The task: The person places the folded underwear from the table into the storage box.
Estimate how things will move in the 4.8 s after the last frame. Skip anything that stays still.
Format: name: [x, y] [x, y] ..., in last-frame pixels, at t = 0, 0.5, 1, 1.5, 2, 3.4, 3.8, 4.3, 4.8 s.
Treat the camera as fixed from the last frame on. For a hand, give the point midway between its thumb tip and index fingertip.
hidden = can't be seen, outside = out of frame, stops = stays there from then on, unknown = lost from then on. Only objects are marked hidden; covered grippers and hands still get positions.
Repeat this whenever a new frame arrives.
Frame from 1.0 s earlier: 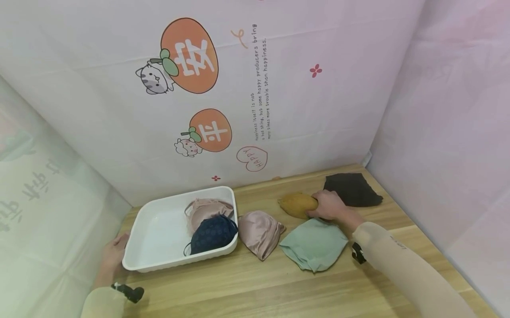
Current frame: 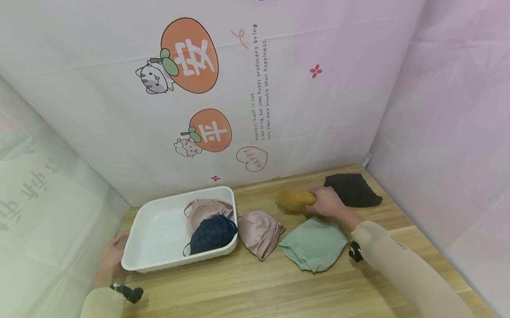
mustard yellow bra: [296, 200] [290, 191] [277, 186] [269, 183] [268, 184] [248, 182] [234, 183] [224, 185] [214, 188]
right hand: [314, 205] [306, 198] [291, 190] [283, 188] [283, 189] [265, 187] [253, 187] [243, 189] [231, 192]

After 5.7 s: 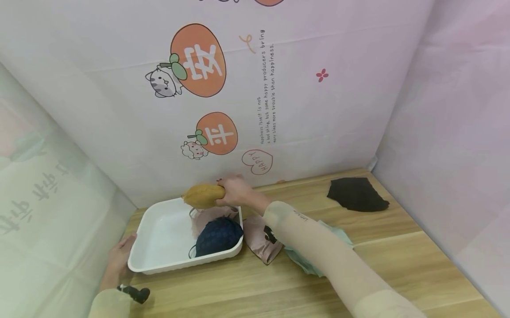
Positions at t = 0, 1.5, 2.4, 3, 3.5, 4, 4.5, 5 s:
mustard yellow bra: [205, 195] [191, 203] [194, 218] stops
right hand: [223, 198] [209, 205] [207, 203] [215, 202] [221, 199] [233, 196] [243, 193] [253, 190]

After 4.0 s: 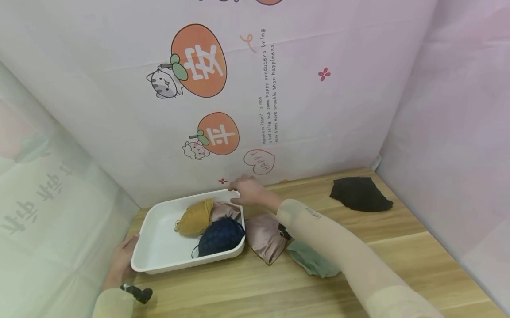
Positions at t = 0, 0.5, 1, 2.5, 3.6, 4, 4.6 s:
right hand: [234, 196] [245, 194] [255, 191] [285, 183] [313, 179] [325, 177] [337, 176]

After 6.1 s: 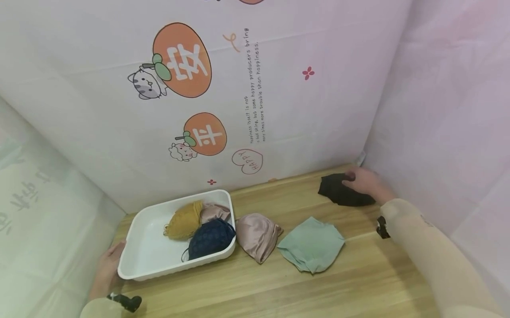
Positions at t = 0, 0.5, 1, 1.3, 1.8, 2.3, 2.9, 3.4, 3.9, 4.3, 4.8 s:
black folded underwear: [346, 190] [346, 190] [345, 189] [344, 188] [342, 188] [338, 187] [333, 186] [322, 183] [309, 181] [301, 181] [283, 182]
right hand: [349, 177] [352, 181] [356, 188] [354, 187] [351, 187] [347, 187] [343, 186] [333, 184] [319, 180] [311, 179] [294, 180]

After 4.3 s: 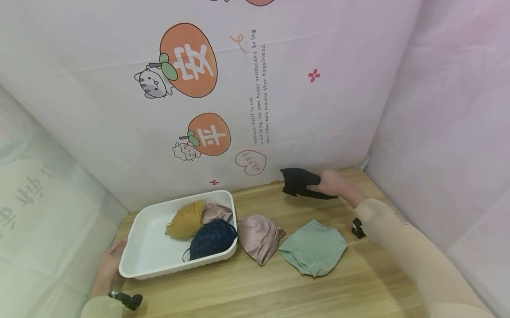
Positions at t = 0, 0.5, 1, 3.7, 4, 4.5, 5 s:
black folded underwear: [305, 184] [288, 183] [272, 185] [194, 210] [186, 215] [177, 221] [170, 228]
right hand: [314, 182] [297, 182] [283, 186] [209, 206] [201, 213] [194, 219] [185, 224]

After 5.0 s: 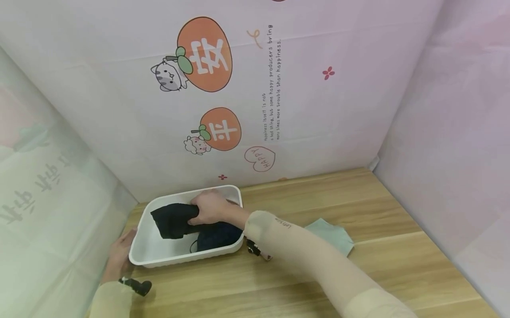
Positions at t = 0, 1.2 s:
black folded underwear: [180, 220] [192, 236]
right hand: [195, 217] [197, 227]

